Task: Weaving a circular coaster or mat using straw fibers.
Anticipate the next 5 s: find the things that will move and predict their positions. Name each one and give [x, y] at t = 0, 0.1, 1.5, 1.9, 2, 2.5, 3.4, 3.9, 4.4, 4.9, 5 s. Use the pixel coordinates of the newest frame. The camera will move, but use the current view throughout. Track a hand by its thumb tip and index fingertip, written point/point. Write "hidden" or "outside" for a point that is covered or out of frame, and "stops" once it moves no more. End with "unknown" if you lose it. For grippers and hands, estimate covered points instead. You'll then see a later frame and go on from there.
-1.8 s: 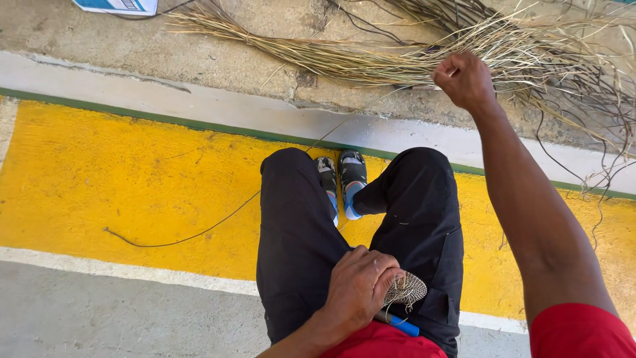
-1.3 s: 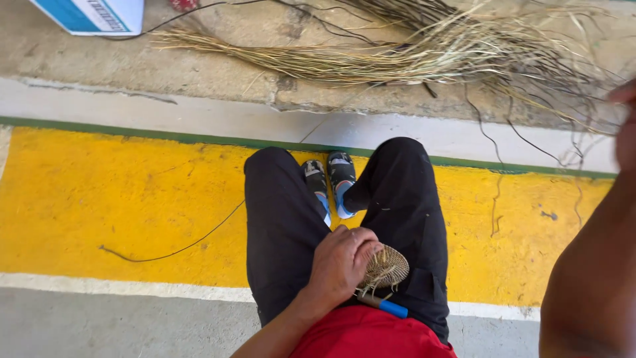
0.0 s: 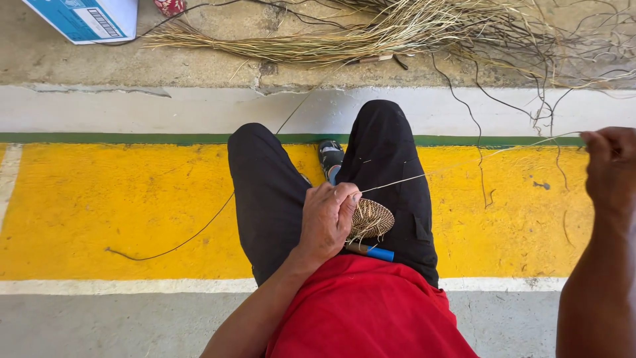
round woven straw coaster: [369, 219] [370, 219] [355, 219] [356, 220] [358, 223] [366, 230] [372, 228] [373, 228] [368, 225] [362, 222] [358, 221]
single long straw strand: [467, 162] [469, 162] [421, 288] [415, 294] [414, 294] [398, 313] [402, 174] [450, 151] [465, 160] [402, 138] [440, 139]
left hand: [359, 195]/[359, 194] [359, 194]/[359, 194] [352, 195]/[350, 192] [355, 201]/[354, 197] [356, 204]/[354, 199] [360, 223]/[356, 216] [365, 218]/[365, 209] [366, 218]/[366, 211] [364, 211]/[364, 207] [362, 213]/[362, 200] [360, 214]/[362, 199]
right hand: [581, 137]/[586, 142] [590, 141]/[592, 146] [366, 208]/[369, 203] [365, 213]/[372, 207] [364, 209]/[372, 203] [367, 218]/[366, 214] [463, 74]/[445, 81] [588, 74]/[556, 87] [544, 162]/[552, 163] [383, 213]/[388, 201] [373, 219]/[378, 212]

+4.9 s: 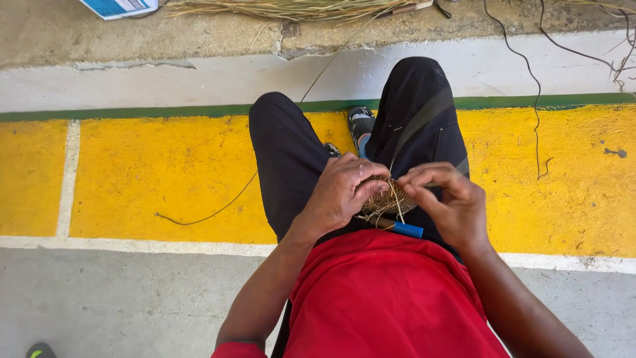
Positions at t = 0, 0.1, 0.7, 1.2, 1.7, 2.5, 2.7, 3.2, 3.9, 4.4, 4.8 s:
round woven straw coaster: [387, 198] [383, 197] [384, 200] [391, 211] [396, 202] [395, 198] [392, 197] [398, 198] [391, 193] [383, 195] [380, 194]
single long straw strand: [437, 104] [485, 104] [490, 117] [466, 265] [395, 235] [381, 156] [398, 207] [386, 128] [435, 77] [444, 94] [443, 114]
left hand: [387, 189]/[388, 175] [386, 189]/[388, 173] [386, 198]/[395, 170] [374, 204]/[394, 190] [380, 192]/[393, 171] [381, 182]/[393, 175] [382, 182]/[394, 175] [381, 183]/[394, 178] [378, 172]/[385, 167] stops
right hand: [411, 189]/[417, 176] [399, 195]/[404, 188] [398, 191]/[397, 185] [400, 191]/[393, 182] [391, 163]/[387, 163] [396, 121]/[387, 108] [396, 158]/[392, 155] [384, 32]/[384, 42] [502, 135]/[505, 118] [399, 184]/[404, 178] [392, 180]/[395, 175]

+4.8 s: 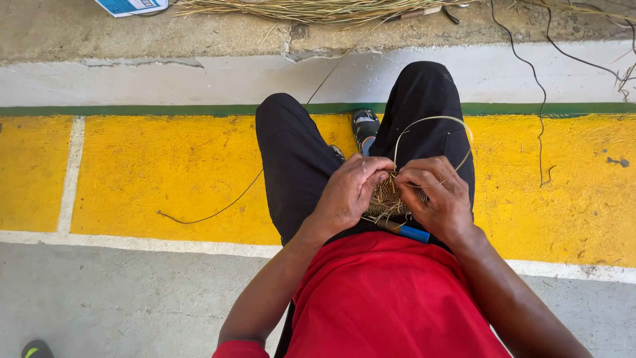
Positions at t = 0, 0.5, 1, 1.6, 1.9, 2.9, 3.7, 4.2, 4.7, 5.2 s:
round woven straw coaster: [388, 197] [389, 203] [400, 210] [402, 210] [414, 204] [389, 200] [389, 201] [392, 217] [388, 217] [394, 211]
single long straw strand: [452, 118] [448, 142] [447, 266] [407, 193] [402, 135] [462, 105] [469, 123] [455, 251] [467, 275] [454, 247]
left hand: [386, 177]/[392, 165] [379, 189]/[391, 169] [375, 204]/[396, 186] [390, 199]/[405, 190] [395, 195]/[408, 190] [378, 180]/[389, 169] [377, 187]/[394, 170] [385, 224]/[389, 200] [366, 232]/[383, 227] [377, 211]/[383, 203]
right hand: [400, 183]/[403, 178] [400, 193]/[402, 184] [389, 192]/[383, 190] [399, 163]/[392, 167] [401, 28]/[392, 42] [402, 194]/[404, 188] [399, 189]/[401, 181] [407, 227]/[400, 211] [413, 243]/[401, 231] [406, 220]/[407, 205]

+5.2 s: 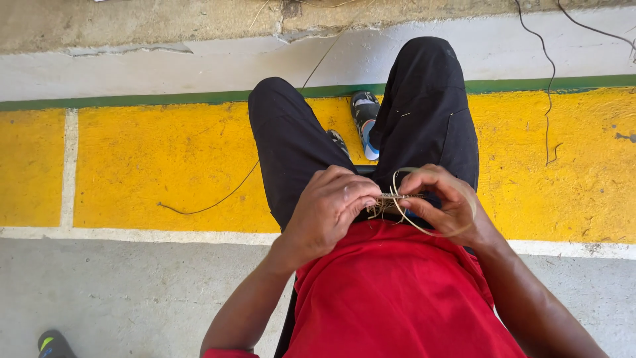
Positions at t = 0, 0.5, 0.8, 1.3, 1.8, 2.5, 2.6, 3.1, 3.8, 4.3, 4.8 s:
round woven straw coaster: [390, 199] [390, 194] [392, 192] [397, 186] [387, 199] [389, 190] [391, 182] [390, 195] [397, 205] [386, 200] [383, 200]
single long straw strand: [452, 234] [439, 237] [406, 214] [422, 167] [406, 221] [412, 164] [414, 163] [429, 186] [417, 112] [427, 115] [433, 80]
left hand: [372, 200]/[378, 192] [371, 187]/[375, 181] [373, 186]/[380, 179] [385, 174]/[388, 166] [371, 195]/[377, 195] [376, 178]/[382, 170] [377, 177]/[383, 168] [377, 171]/[402, 161] [378, 188]/[404, 179] [377, 171]/[382, 164] [370, 176]/[386, 165]
right hand: [403, 206]/[403, 191] [391, 175]/[383, 171] [393, 151]/[391, 151] [402, 166]/[401, 151] [402, 208]/[399, 199] [398, 148]/[398, 145] [402, 151]/[401, 148] [427, 164]/[425, 155] [442, 1]/[439, 12] outside [409, 186]/[415, 175]

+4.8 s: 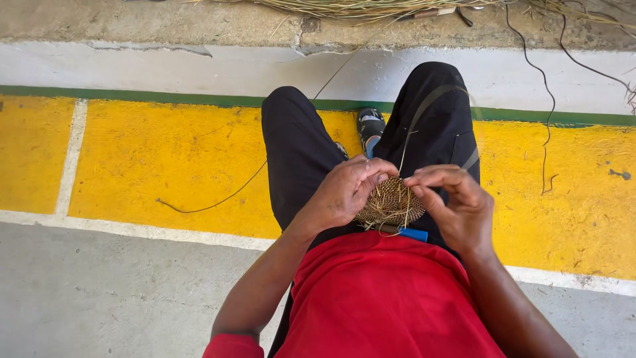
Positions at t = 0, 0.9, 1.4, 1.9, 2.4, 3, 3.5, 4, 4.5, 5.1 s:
round woven straw coaster: [390, 203] [393, 203] [400, 205] [401, 204] [398, 202] [413, 195] [406, 199] [400, 201] stops
single long straw strand: [447, 92] [436, 150] [405, 185] [391, 220] [430, 147] [419, 122] [513, 46] [466, 133] [443, 154] [404, 156]
left hand: [379, 178]/[395, 169] [385, 175]/[395, 170] [390, 178]/[396, 174] [389, 186]/[402, 179] [390, 180]/[402, 177] [395, 175]/[404, 172] [390, 172]/[400, 168] [396, 176]/[410, 166] [392, 178]/[406, 168] [389, 180]/[401, 174]
right hand: [416, 190]/[423, 180] [403, 188]/[406, 172] [400, 155]/[425, 170] [395, 179]/[385, 179] [406, 169]/[396, 160] [435, 9]/[426, 22] [511, 128]/[518, 123] [410, 193]/[414, 185] [405, 195]/[409, 186] [421, 132]/[421, 130]

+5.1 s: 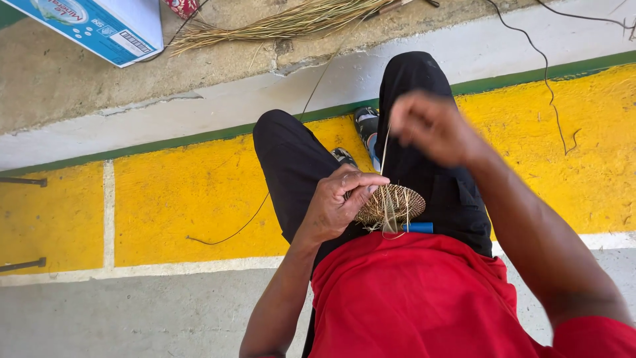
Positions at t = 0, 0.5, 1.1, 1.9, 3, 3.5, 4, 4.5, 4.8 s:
round woven straw coaster: [390, 204] [391, 203] [390, 204] [376, 203] [395, 208] [390, 202] [397, 203] [378, 178] [372, 123]
single long straw strand: [385, 159] [386, 170] [381, 113] [400, 117] [400, 235] [409, 142] [382, 146] [377, 83] [401, 56]
left hand: [373, 186]/[383, 178] [374, 180]/[384, 172] [370, 179]/[374, 170] [368, 177]/[377, 170] [378, 196]/[391, 187] [375, 184]/[388, 176] [376, 187]/[390, 180] [365, 150]/[373, 132] [354, 150]/[337, 129]
right hand: [395, 134]/[394, 132] [384, 134]/[379, 137] [387, 7]/[379, 19] [386, 191]/[384, 185] [392, 187]/[389, 179] [390, 166]/[380, 159] [370, 71]/[365, 80] [402, 189]/[394, 173] [389, 152]/[388, 131]

